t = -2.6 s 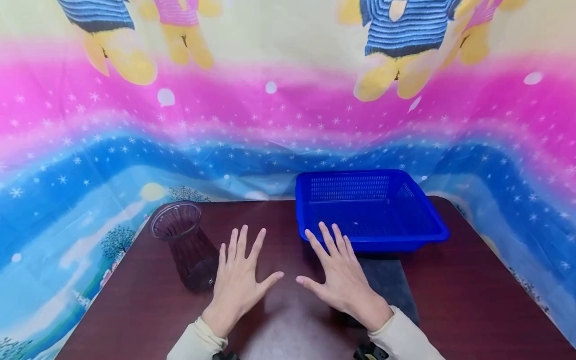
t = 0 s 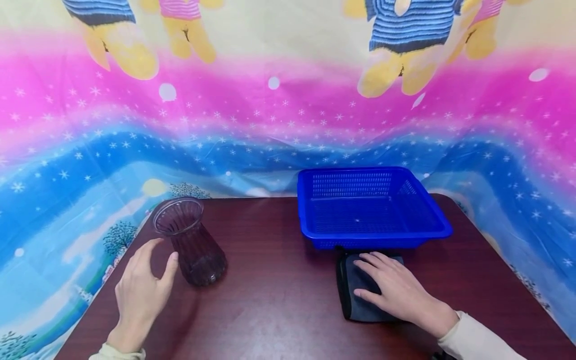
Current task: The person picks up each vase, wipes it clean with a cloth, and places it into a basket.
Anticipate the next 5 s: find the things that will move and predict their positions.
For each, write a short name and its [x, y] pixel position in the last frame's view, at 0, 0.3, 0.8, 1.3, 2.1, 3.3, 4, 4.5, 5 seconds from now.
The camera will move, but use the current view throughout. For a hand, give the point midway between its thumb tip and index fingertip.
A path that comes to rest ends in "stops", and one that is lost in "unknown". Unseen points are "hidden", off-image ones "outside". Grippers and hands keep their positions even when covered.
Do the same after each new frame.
dark gray cloth with pink lining: [371, 287] [371, 287] [371, 287] [374, 287] [373, 285] [371, 285] [359, 286] [342, 287] [328, 286]
left hand: [170, 246] [170, 240] [182, 232] [187, 232] stops
right hand: [358, 278] [362, 277] [368, 280] [372, 284] [373, 285] [375, 283] [366, 283] [350, 281] [336, 279]

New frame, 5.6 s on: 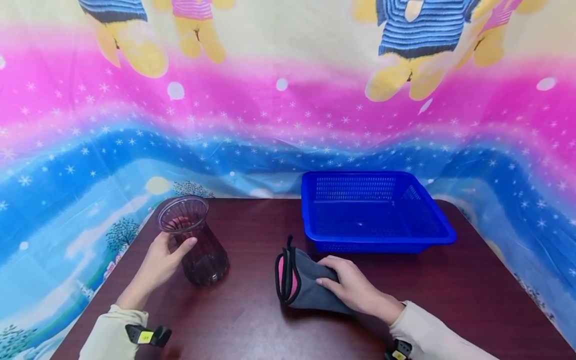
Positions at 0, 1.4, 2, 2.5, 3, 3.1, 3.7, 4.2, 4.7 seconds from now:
dark gray cloth with pink lining: [311, 282] [274, 271] [258, 266] [245, 259] [234, 255] [231, 252] [227, 244] [223, 245] [231, 258]
right hand: [317, 276] [283, 267] [266, 261] [253, 253] [243, 249] [241, 247] [236, 236] [234, 239] [237, 251]

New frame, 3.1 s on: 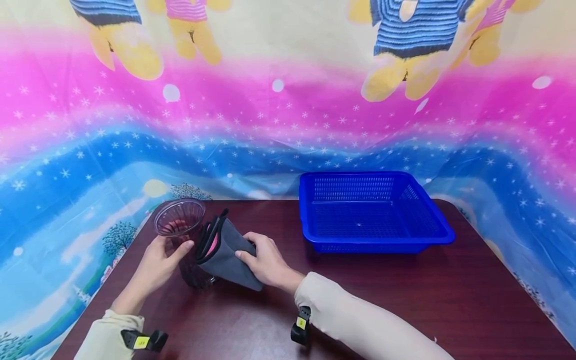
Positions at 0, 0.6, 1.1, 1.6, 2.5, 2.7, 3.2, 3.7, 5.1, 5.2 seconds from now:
dark gray cloth with pink lining: [228, 254] [224, 247] [220, 248] [228, 261] [240, 272] [239, 273] [236, 268] [227, 256] stops
right hand: [238, 249] [233, 238] [231, 241] [234, 253] [245, 267] [245, 268] [241, 261] [234, 250] stops

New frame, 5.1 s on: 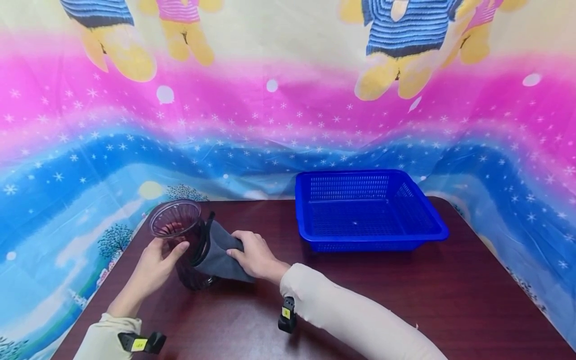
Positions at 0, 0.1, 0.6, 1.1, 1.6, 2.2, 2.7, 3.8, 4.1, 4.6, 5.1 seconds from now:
dark gray cloth with pink lining: [221, 254] [223, 256] [230, 265] [234, 270] [233, 271] [227, 264] [217, 251] [219, 256] [223, 261] [229, 268] [230, 271]
right hand: [228, 248] [230, 250] [236, 258] [238, 265] [238, 267] [232, 257] [224, 244] [224, 249] [228, 255] [234, 262] [235, 265]

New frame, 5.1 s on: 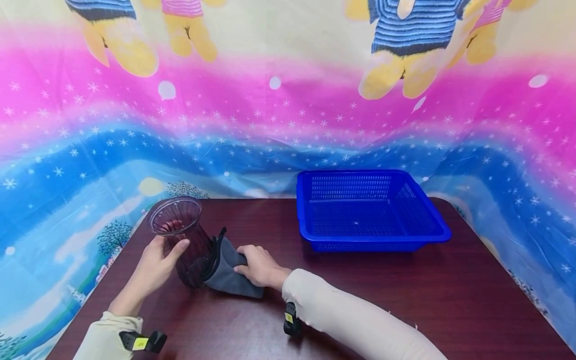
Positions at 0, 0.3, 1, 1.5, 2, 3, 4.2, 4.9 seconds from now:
dark gray cloth with pink lining: [230, 270] [231, 270] [230, 268] [224, 261] [217, 252] [216, 250] [229, 267] [229, 268]
right hand: [235, 264] [235, 265] [234, 264] [229, 255] [224, 246] [222, 243] [234, 262] [234, 263]

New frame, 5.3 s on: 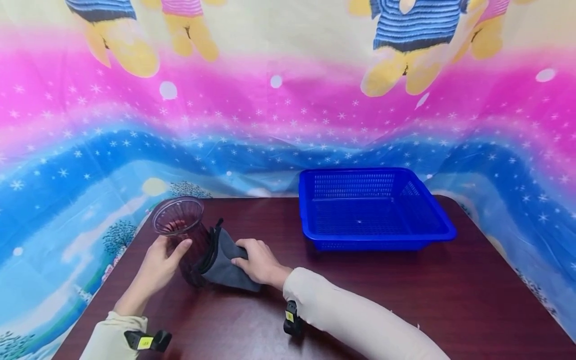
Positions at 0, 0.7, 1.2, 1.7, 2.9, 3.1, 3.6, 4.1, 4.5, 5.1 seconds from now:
dark gray cloth with pink lining: [229, 262] [219, 248] [219, 248] [221, 254] [230, 270] [230, 271] [229, 271] [227, 268] [223, 261] [216, 251]
right hand: [232, 257] [224, 242] [224, 242] [225, 248] [236, 264] [236, 264] [235, 264] [232, 260] [227, 252] [221, 245]

